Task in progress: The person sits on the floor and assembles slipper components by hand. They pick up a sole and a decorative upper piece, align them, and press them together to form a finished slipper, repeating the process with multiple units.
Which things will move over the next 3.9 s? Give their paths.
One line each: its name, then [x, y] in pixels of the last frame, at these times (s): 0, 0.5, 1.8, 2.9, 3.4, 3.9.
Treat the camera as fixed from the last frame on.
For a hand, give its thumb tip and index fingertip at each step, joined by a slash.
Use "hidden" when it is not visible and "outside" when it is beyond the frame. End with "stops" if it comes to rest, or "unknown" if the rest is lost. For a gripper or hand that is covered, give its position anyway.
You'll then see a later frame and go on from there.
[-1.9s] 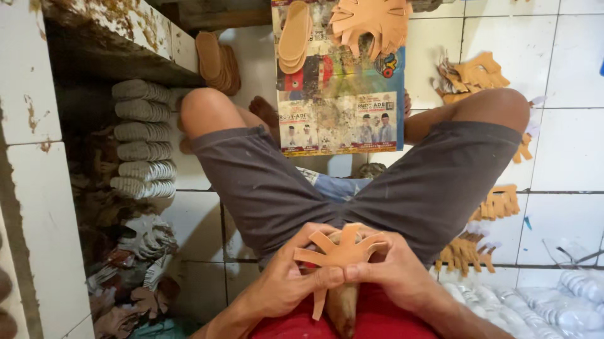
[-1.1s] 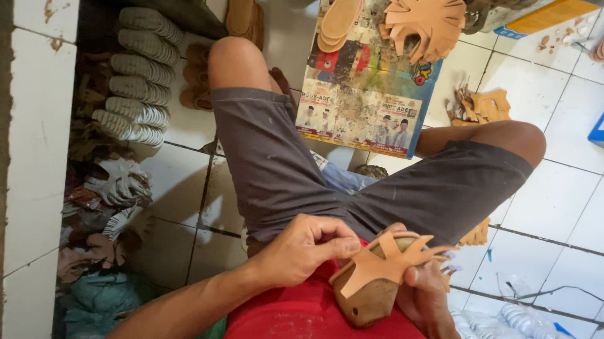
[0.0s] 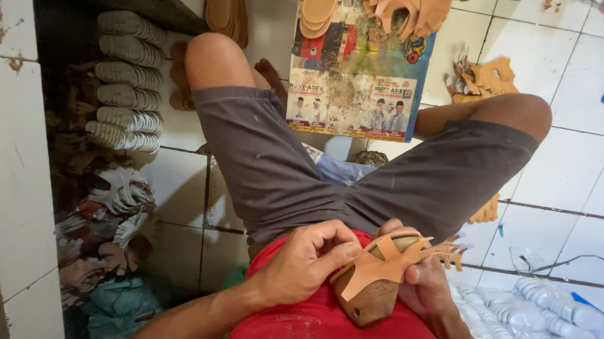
wooden shoe last with tan insole: [373, 285] [374, 299] [338, 286] [351, 301] [339, 286] [319, 279]
tan slotted slipper upper: [387, 265] [382, 289] [345, 264] [359, 293] [344, 273] [312, 257]
left hand: [354, 248]/[355, 256] [361, 276]/[421, 219] [345, 268]/[344, 229] [352, 308]/[354, 269] [335, 277]/[333, 239] [294, 257]/[301, 225]
right hand: [413, 272]/[387, 242] [407, 297]/[385, 257] [354, 224]/[362, 230] [381, 299]/[374, 272] [416, 252]/[364, 228] [339, 232]/[335, 236]

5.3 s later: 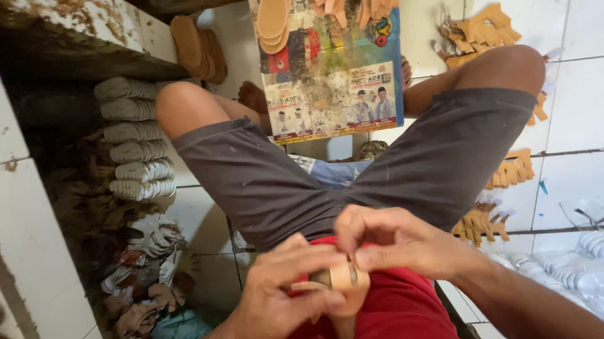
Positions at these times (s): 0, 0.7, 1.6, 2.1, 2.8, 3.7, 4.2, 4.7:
wooden shoe last with tan insole: [342, 301] [363, 293] [353, 293] [353, 302] [280, 204] [300, 91] [288, 94] [291, 90]
tan slotted slipper upper: [347, 287] [362, 272] [351, 282] [352, 297] [284, 196] [308, 79] [296, 82] [299, 81]
tan heel and ankle strap piece: hidden hidden hidden hidden hidden [537, 165] [519, 164] [602, 159]
left hand: [342, 303]/[340, 259] [349, 267]/[345, 254] [335, 292]/[335, 270] [351, 271]/[368, 250] [280, 191]/[312, 169] [339, 97]/[321, 46] [336, 89]/[315, 49] [341, 73]/[323, 40]
right hand: [360, 264]/[340, 241] [389, 264]/[396, 172] [377, 284]/[371, 185] [384, 306]/[385, 196] [353, 197]/[356, 154] [501, 152]/[514, 151] [496, 143]/[506, 139] outside

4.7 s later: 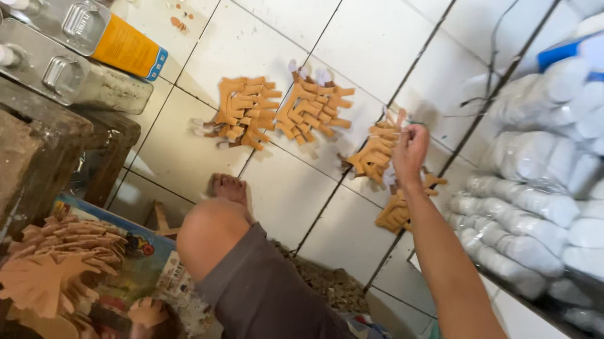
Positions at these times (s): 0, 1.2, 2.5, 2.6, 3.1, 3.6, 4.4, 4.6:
wooden shoe last with tan insole: [149, 323] hidden outside stops
tan slotted slipper upper: [146, 312] hidden outside stops
tan heel and ankle strap piece: [394, 127] [375, 128] outside outside outside outside outside outside
left hand: [162, 280]/[123, 278] [332, 229]/[328, 203] outside outside outside outside outside outside
right hand: [406, 109]/[408, 107] [376, 124]/[374, 115] outside outside outside outside outside outside

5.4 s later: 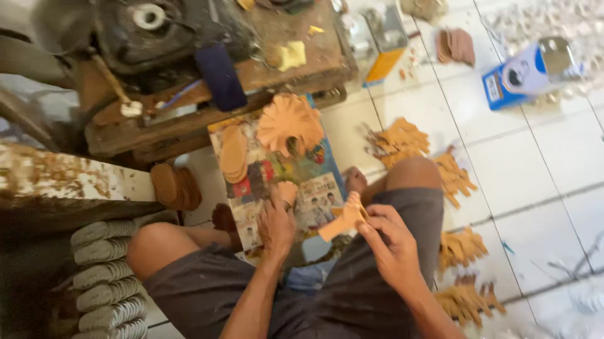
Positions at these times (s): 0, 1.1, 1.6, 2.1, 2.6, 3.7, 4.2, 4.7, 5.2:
wooden shoe last with tan insole: [282, 200] [316, 219] [318, 222] [315, 237] [311, 222] [262, 216] [207, 258] [214, 255] [219, 256]
tan slotted slipper upper: [287, 191] [296, 207] [294, 216] [288, 231] [286, 217] [273, 202] [214, 265] [221, 258] [226, 264]
tan heel and ankle strap piece: [343, 219] [334, 226] [337, 232] [333, 242] [330, 226] [241, 227] [199, 243] [209, 244] [211, 244]
left hand: [294, 202]/[266, 172] [305, 223]/[307, 206] [316, 229]/[312, 209] [321, 259]/[310, 227] [313, 250]/[299, 223] [258, 251]/[240, 233] [213, 255]/[202, 249] [217, 249]/[205, 247] [225, 254]/[213, 252]
right hand: [364, 227]/[362, 225] [337, 241]/[342, 210] [337, 245]/[339, 215] [335, 267]/[337, 238] [333, 238]/[334, 212] [303, 237]/[304, 213] [211, 253]/[203, 247] [212, 233]/[206, 229] [223, 249]/[217, 240]

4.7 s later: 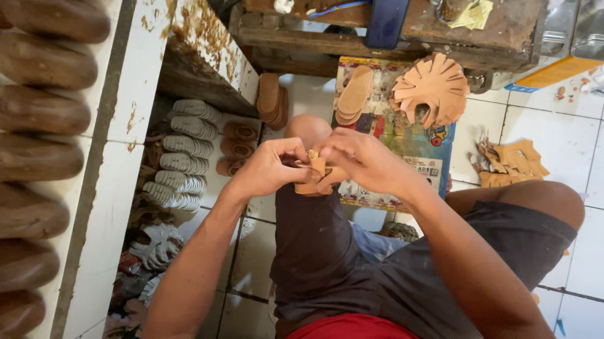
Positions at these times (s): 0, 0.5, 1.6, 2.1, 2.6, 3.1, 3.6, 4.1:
wooden shoe last with tan insole: [316, 177] [317, 181] [333, 197] [343, 192] [355, 177] [360, 182] [348, 198] [326, 182]
tan slotted slipper upper: [324, 184] [323, 190] [347, 206] [358, 179] [356, 148] [364, 145] [356, 161] [341, 189]
tan heel and ankle strap piece: [314, 166] [313, 167] [320, 206] [330, 203] [353, 174] [357, 185] [344, 217] [313, 192]
left hand: [318, 174]/[309, 166] [320, 182]/[309, 174] [315, 220]/[313, 209] [321, 215]/[311, 202] [313, 197]/[353, 195] [321, 198]/[362, 195] [317, 198]/[332, 196] [317, 202]/[307, 192]
right hand: [324, 157]/[318, 151] [323, 177]/[322, 165] [325, 182]/[324, 176] [362, 183]/[337, 152] [329, 142]/[322, 158] [344, 146]/[349, 161] [346, 180]/[354, 158] [321, 172]/[313, 160]

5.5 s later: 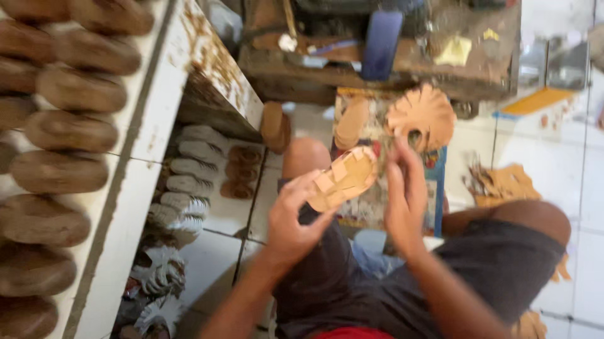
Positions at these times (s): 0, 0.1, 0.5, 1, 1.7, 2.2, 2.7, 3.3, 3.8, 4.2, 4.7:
wooden shoe last with tan insole: [343, 179] [352, 171] [399, 180] [381, 208] [374, 283] [380, 294] [383, 294] [385, 227] [386, 237] [380, 216] [424, 247]
tan slotted slipper upper: [358, 164] [365, 149] [407, 147] [383, 180] [373, 254] [382, 265] [384, 265] [385, 258] [382, 264] [383, 242] [419, 218]
tan heel and ankle strap piece: [325, 188] [340, 189] [392, 199] [390, 224] [375, 306] [379, 311] [381, 311] [385, 216] [388, 224] [378, 201] [424, 243]
left hand: [335, 206]/[312, 186] [354, 203]/[327, 183] [380, 207]/[378, 162] [374, 216]/[379, 186] [368, 266]/[378, 251] [377, 265]/[382, 275] [382, 268]/[386, 269] [358, 187]/[398, 190] [370, 200]/[394, 211] [355, 189]/[377, 183] [415, 261]/[413, 217]
right hand: [382, 174]/[385, 147] [382, 186]/[380, 156] [411, 206]/[403, 173] [402, 231]/[400, 194] [389, 259]/[373, 245] [389, 270]/[378, 258] [390, 269]/[385, 260] [412, 269]/[433, 249] [406, 249]/[409, 228] [418, 240]/[408, 224] [436, 218]/[406, 208]

